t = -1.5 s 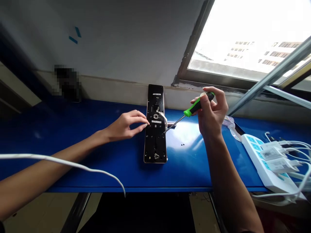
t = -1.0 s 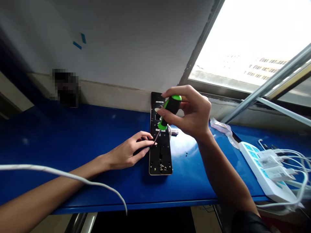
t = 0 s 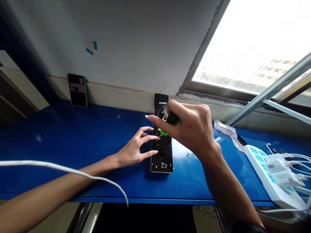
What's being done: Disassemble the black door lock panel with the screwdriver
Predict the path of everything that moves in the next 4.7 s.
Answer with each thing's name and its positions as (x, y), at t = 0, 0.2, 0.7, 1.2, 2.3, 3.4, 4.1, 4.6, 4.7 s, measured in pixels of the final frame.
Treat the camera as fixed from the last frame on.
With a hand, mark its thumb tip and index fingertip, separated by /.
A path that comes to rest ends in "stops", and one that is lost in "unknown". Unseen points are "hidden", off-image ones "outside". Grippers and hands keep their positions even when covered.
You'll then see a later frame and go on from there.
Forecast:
green and black screwdriver: (169, 124) (167, 128) (165, 125) (170, 127) (171, 124) (173, 126) (174, 123) (195, 113) (200, 112)
left hand: (157, 153)/(159, 140) (157, 153)/(158, 139) (157, 153)/(158, 139) (157, 154)/(159, 139) (157, 152)/(159, 134) (157, 149)/(158, 134) (157, 149)/(158, 134) (166, 141)/(164, 142) (168, 139)/(164, 142)
right hand: (150, 120)/(170, 121) (155, 128)/(152, 122) (162, 126)/(154, 115) (166, 127)/(158, 120) (167, 129)/(162, 119) (168, 129)/(158, 116) (173, 126)/(162, 115) (191, 117)/(184, 102) (195, 115)/(190, 102)

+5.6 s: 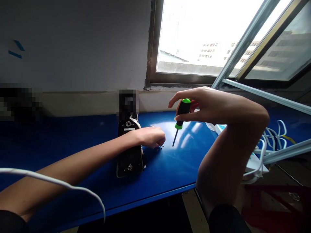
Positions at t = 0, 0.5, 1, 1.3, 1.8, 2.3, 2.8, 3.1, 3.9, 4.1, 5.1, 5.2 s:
green and black screwdriver: (181, 116) (178, 117) (146, 99) (132, 105) (131, 108) (123, 121) (125, 121) (125, 120) stops
black door lock panel: (129, 135) (129, 135) (129, 135) (128, 135) (128, 135) (124, 142) stops
left hand: (156, 145)/(159, 149) (157, 144)/(160, 148) (128, 132)/(126, 119) (128, 138)/(128, 124) (131, 139)/(135, 130) (127, 149)/(131, 138) (126, 150)/(128, 134) (127, 151)/(128, 133) unknown
right hand: (177, 121)/(169, 109) (173, 122)/(165, 110) (143, 103)/(133, 83) (128, 107)/(122, 95) (125, 109)/(126, 103) (115, 126)/(114, 119) (121, 123)/(107, 115) (118, 122)/(112, 116) (121, 122)/(107, 114) (115, 125)/(112, 117) (122, 121)/(108, 112) (120, 123)/(107, 112)

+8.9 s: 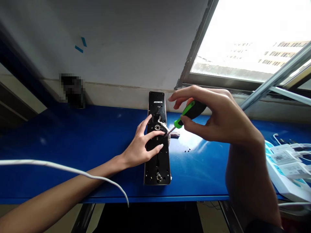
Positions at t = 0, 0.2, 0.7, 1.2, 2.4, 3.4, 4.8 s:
green and black screwdriver: (186, 115) (185, 115) (185, 115) (186, 114) (235, 126) (218, 112) (160, 106)
black door lock panel: (157, 138) (157, 138) (157, 138) (158, 138) (168, 139) (163, 139) (153, 147)
small black screw: hidden hidden (165, 136) (165, 136) (188, 148) hidden hidden
left hand: (161, 146)/(164, 134) (161, 146)/(164, 134) (161, 146)/(163, 134) (161, 146)/(164, 134) (190, 147)/(186, 148) (161, 129)/(164, 121) (152, 144)/(152, 132)
right hand: (179, 119)/(169, 104) (177, 118)/(172, 107) (179, 117)/(168, 102) (179, 117)/(171, 102) (226, 126)/(214, 111) (210, 118)/(202, 89) (157, 109)/(148, 82)

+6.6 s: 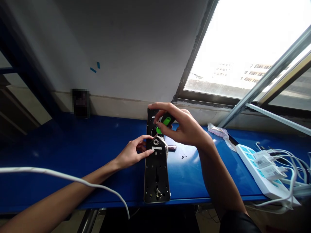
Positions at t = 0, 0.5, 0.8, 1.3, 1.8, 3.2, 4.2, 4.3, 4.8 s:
right hand: (163, 124)/(149, 108) (166, 126)/(155, 115) (161, 124)/(158, 118) (158, 125)/(156, 118) (160, 126)/(157, 117) (165, 126)/(156, 114) (166, 126)/(156, 112) stops

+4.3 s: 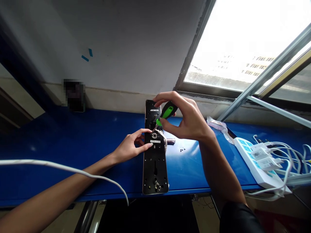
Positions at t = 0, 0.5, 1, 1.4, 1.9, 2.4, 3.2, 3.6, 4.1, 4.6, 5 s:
green and black screwdriver: (164, 115) (164, 114) (165, 115) (166, 116) (168, 115) (166, 115) (167, 115) (165, 115) (165, 115) (170, 110) (192, 108)
left hand: (153, 145)/(152, 132) (153, 145)/(153, 133) (152, 145)/(151, 128) (149, 141)/(153, 128) (149, 143)/(154, 130) (150, 143)/(154, 130) (150, 141)/(152, 128) (150, 142)/(151, 130) (149, 142)/(152, 131) (150, 139)/(152, 132) (156, 137)/(158, 137)
right hand: (163, 120)/(154, 103) (163, 116)/(156, 102) (164, 119)/(155, 101) (164, 118)/(155, 102) (165, 115)/(155, 102) (163, 117)/(155, 99) (166, 117)/(154, 99) (163, 117)/(153, 98) (161, 116)/(153, 97) (169, 113)/(161, 92) (188, 112)/(179, 91)

